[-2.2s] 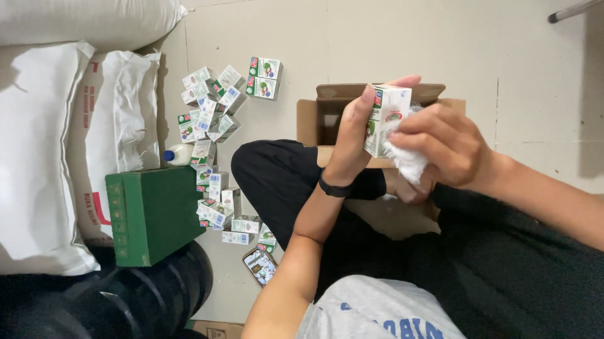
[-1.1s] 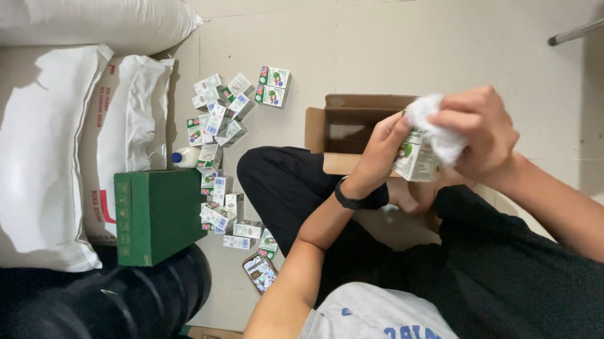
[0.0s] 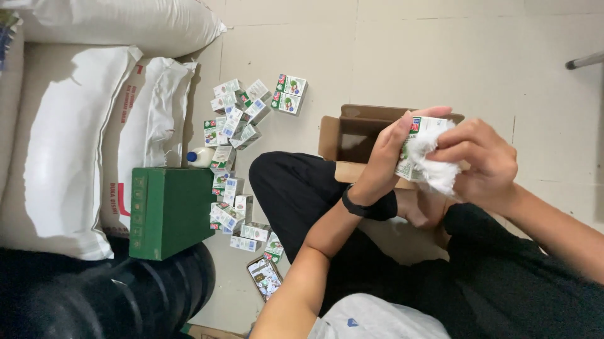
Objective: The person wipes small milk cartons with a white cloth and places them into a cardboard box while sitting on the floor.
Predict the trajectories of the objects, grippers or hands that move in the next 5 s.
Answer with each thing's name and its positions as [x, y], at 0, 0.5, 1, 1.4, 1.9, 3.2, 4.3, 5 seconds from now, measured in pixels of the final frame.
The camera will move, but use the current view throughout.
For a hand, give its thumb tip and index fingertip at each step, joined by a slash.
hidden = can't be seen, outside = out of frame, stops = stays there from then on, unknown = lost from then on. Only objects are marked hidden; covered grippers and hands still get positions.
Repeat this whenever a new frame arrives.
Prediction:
small green and white milk carton: [419, 146] [421, 161] [421, 141] [420, 141] [415, 150] [415, 154] [418, 134] [414, 137]
white cloth: [434, 162] [443, 149] [426, 170] [426, 165] [430, 159] [432, 150] [417, 176] [420, 167]
left hand: [409, 114]/[446, 112] [415, 122]/[445, 115] [410, 112]/[449, 110] [412, 113]/[448, 111] [410, 114]/[439, 105] [409, 116]/[444, 108] [402, 104]/[437, 90] [400, 110]/[434, 98]
right hand: [427, 158]/[434, 159] [433, 138]/[448, 139] [415, 161]/[428, 168] [413, 157]/[430, 164] [417, 150]/[434, 160] [423, 142]/[443, 150] [405, 160]/[419, 170] [405, 159]/[425, 160]

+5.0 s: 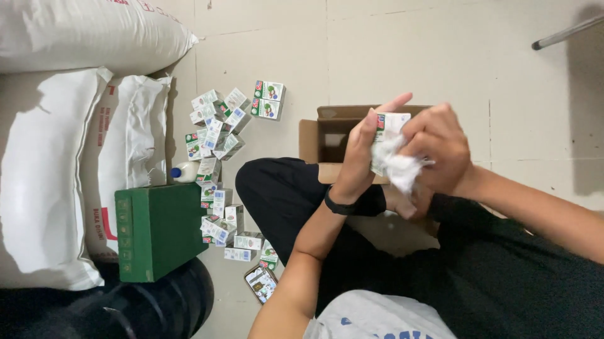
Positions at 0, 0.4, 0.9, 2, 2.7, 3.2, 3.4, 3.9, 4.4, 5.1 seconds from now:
small green and white milk carton: [390, 137] [392, 152] [400, 149] [392, 140] [393, 152] [392, 136] [399, 147] [391, 131] [391, 144] [394, 142]
white cloth: [398, 166] [410, 142] [440, 133] [403, 164] [410, 157] [395, 176] [412, 155] [390, 178] [437, 126] [416, 134]
left hand: [372, 112]/[405, 97] [380, 115]/[413, 99] [382, 116]/[413, 105] [374, 114]/[408, 97] [376, 120]/[398, 94] [371, 113]/[393, 90] [386, 115]/[414, 97] [372, 108]/[402, 88] [367, 117]/[392, 93] [369, 116]/[394, 86]
right hand: [383, 160]/[403, 158] [397, 135]/[418, 143] [425, 112]/[447, 115] [392, 159]/[406, 157] [407, 140]/[414, 148] [394, 170]/[404, 176] [407, 145]/[412, 145] [392, 177]/[395, 168] [429, 115]/[450, 117] [413, 121]/[424, 128]

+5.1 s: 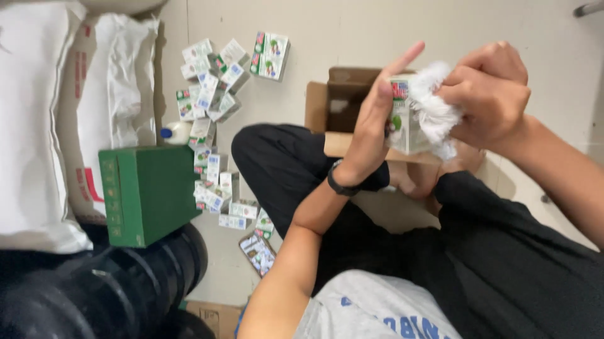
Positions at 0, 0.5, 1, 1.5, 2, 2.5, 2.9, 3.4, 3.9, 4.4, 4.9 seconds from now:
small green and white milk carton: [409, 115] [413, 104] [395, 103] [399, 119] [407, 92] [418, 127] [421, 117] [426, 122] [431, 127] [420, 122] [430, 116]
white cloth: [434, 106] [399, 150] [402, 147] [420, 145] [400, 137] [443, 115] [448, 118] [437, 115] [447, 104] [444, 109] [456, 90]
left hand: [385, 83]/[416, 47] [392, 83]/[428, 77] [390, 87]/[406, 68] [376, 100]/[418, 97] [375, 87]/[427, 54] [400, 103]/[447, 80] [407, 105]/[437, 74] [412, 115]/[438, 93] [436, 145]/[430, 96] [437, 137]/[423, 91] [439, 136]/[424, 86]
right hand: [434, 91]/[444, 100] [406, 173]/[412, 149] [406, 177]/[403, 160] [415, 140]/[420, 141] [411, 166]/[403, 142] [443, 106]/[446, 109] [446, 95]/[462, 101] [431, 103]/[442, 116] [432, 125]/[439, 109] [435, 126]/[447, 112] [438, 98]/[456, 96]

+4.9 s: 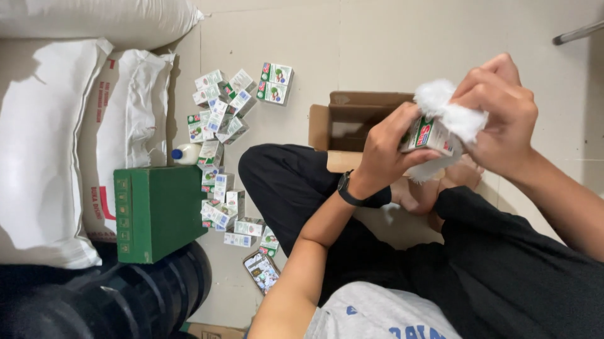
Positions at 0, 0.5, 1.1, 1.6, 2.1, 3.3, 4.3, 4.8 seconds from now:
small green and white milk carton: [427, 137] [420, 136] [412, 149] [389, 116] [398, 138] [407, 117] [398, 109] [390, 112]
white cloth: [448, 115] [444, 120] [438, 135] [490, 98] [419, 121] [414, 132] [405, 125] [405, 129]
left hand: [436, 156]/[420, 111] [437, 157]/[419, 115] [430, 164]/[419, 126] [362, 97]/[410, 89] [387, 106]/[418, 100] [389, 98]/[419, 88] [378, 93]/[404, 75] [370, 94]/[393, 72]
right hand: [432, 121]/[449, 120] [441, 121]/[448, 122] [432, 138]/[441, 133] [539, 85]/[555, 88] [431, 129]/[436, 129] [416, 134]/[413, 137] [394, 150]/[395, 149] [398, 159]/[396, 155]

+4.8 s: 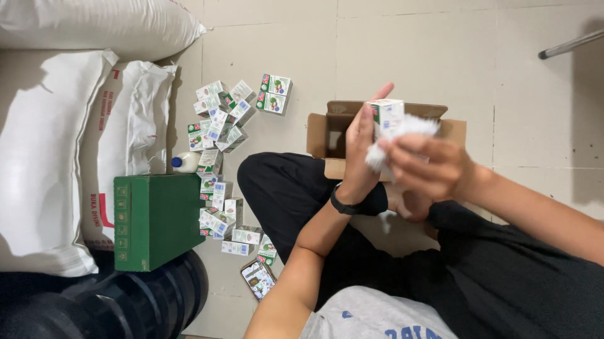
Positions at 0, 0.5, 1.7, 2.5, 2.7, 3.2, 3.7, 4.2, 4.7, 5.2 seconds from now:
small green and white milk carton: [387, 122] [386, 117] [388, 120] [399, 142] [384, 118] [400, 141] [378, 120] [372, 119] [391, 133] [383, 126]
white cloth: [401, 138] [401, 132] [400, 141] [414, 118] [403, 136] [418, 112] [410, 125] [404, 132] [416, 117] [412, 118]
left hand: [367, 104]/[389, 84] [364, 103]/[385, 82] [369, 110]/[391, 88] [380, 107]/[401, 88] [366, 106]/[384, 83] [385, 119]/[398, 91] [366, 116]/[375, 88] [365, 121]/[366, 90] [383, 127]/[379, 95] [380, 128]/[375, 92]
right hand: [395, 168]/[393, 163] [401, 158]/[397, 150] [404, 176]/[385, 167] [413, 146]/[403, 143] [398, 174]/[392, 164] [405, 129]/[401, 119] [397, 158]/[402, 158] [399, 169]/[399, 164] [415, 145]/[411, 144] [414, 156]/[409, 151]

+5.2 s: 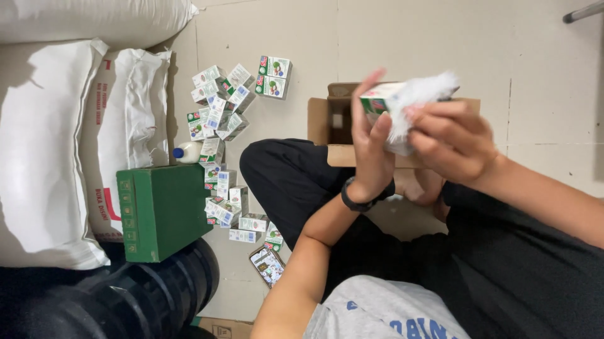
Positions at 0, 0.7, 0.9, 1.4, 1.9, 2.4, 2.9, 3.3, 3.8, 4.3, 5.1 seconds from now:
small green and white milk carton: [384, 110] [389, 117] [386, 97] [386, 97] [396, 94] [395, 118] [403, 130] [390, 133] [409, 138] [388, 127] [409, 136]
white cloth: [415, 102] [415, 103] [406, 115] [401, 115] [404, 108] [424, 104] [427, 110] [418, 115] [426, 104] [416, 115] [421, 102]
left hand: [381, 113]/[375, 73] [366, 101]/[404, 77] [355, 84]/[397, 85] [360, 98]/[397, 90] [366, 102]/[402, 104] [379, 124]/[406, 81] [411, 155]/[404, 91] [406, 160]/[409, 95] [415, 162]/[393, 97] [415, 142]/[391, 92] [421, 152]/[389, 87]
right hand: [417, 143]/[412, 138] [395, 130]/[409, 118] [394, 156]/[387, 146] [407, 161]/[377, 142] [388, 135]/[393, 125] [406, 129]/[415, 123] [430, 132]/[429, 128] [411, 159]/[420, 146] [427, 131]/[432, 126] [418, 164]/[413, 145] [429, 126]/[426, 122]

